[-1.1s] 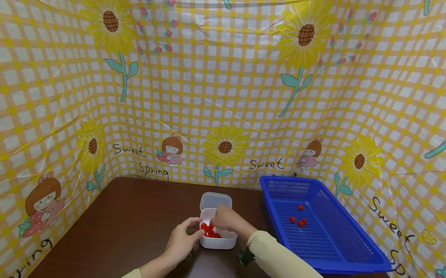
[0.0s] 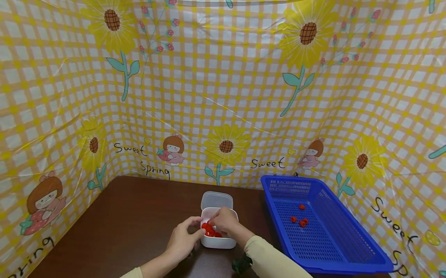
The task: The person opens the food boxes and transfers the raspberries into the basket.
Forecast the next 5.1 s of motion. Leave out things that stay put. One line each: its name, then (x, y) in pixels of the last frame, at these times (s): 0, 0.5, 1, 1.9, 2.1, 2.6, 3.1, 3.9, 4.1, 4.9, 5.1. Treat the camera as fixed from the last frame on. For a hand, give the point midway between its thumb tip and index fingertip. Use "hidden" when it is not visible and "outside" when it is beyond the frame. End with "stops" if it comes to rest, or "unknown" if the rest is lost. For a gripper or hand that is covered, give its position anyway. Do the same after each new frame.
red raspberry: (213, 227) (214, 227) (214, 226) (216, 213) (220, 211) (235, 202) (255, 194) (284, 195) (286, 197) (288, 207) (290, 209)
right hand: (222, 223) (223, 222) (224, 222) (229, 212) (232, 209) (247, 201) (267, 192) (295, 193) (298, 196) (300, 207) (302, 208)

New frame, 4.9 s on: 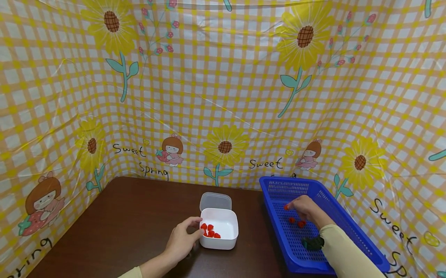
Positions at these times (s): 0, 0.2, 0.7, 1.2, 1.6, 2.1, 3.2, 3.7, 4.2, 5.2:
red raspberry: (286, 207) (288, 209) (277, 212) stops
right hand: (298, 208) (300, 208) (294, 202) (281, 193) (269, 194) (254, 197) (230, 207) (225, 210) (220, 215) (217, 222)

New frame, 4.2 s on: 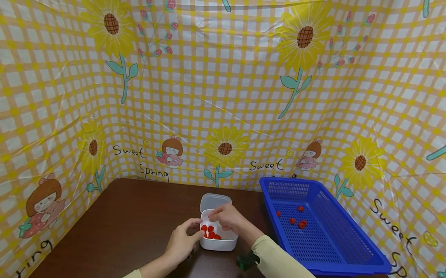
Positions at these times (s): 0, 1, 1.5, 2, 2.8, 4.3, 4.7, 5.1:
red raspberry: (204, 228) (204, 228) (205, 228) (204, 228) (205, 226) (220, 210) (232, 203) (245, 197)
right hand: (221, 218) (217, 224) (218, 226) (219, 226) (219, 225) (234, 209) (246, 202) (260, 196)

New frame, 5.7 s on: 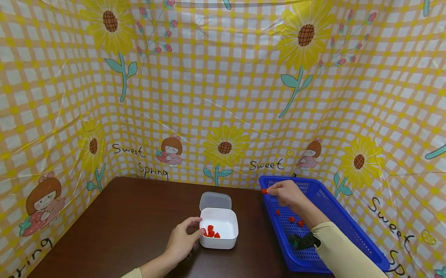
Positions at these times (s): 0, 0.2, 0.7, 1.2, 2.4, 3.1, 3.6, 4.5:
red raspberry: (264, 192) (270, 191) (282, 195) (285, 203) (288, 212) stops
right hand: (278, 190) (283, 190) (294, 195) (301, 203) (281, 190) (263, 190) (253, 193) (236, 206)

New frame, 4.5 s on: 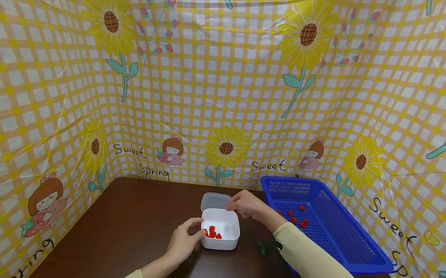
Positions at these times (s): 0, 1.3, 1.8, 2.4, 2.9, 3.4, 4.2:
red raspberry: (219, 236) (219, 236) (216, 233) (214, 230) stops
right hand: (237, 207) (236, 232) (230, 235) (230, 229) (223, 223) (224, 224) (227, 225)

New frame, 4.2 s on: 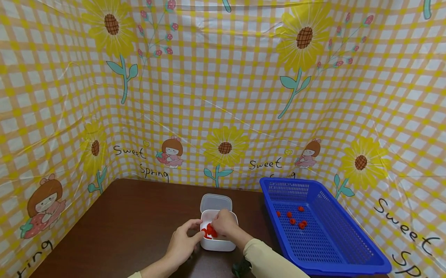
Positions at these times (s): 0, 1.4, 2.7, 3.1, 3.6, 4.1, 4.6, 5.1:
red raspberry: (212, 229) (211, 219) (242, 197) (261, 192) (278, 194) (286, 203) (283, 216) (283, 216)
right hand: (227, 225) (227, 219) (256, 195) (275, 191) (291, 194) (302, 201) (304, 205) (284, 197)

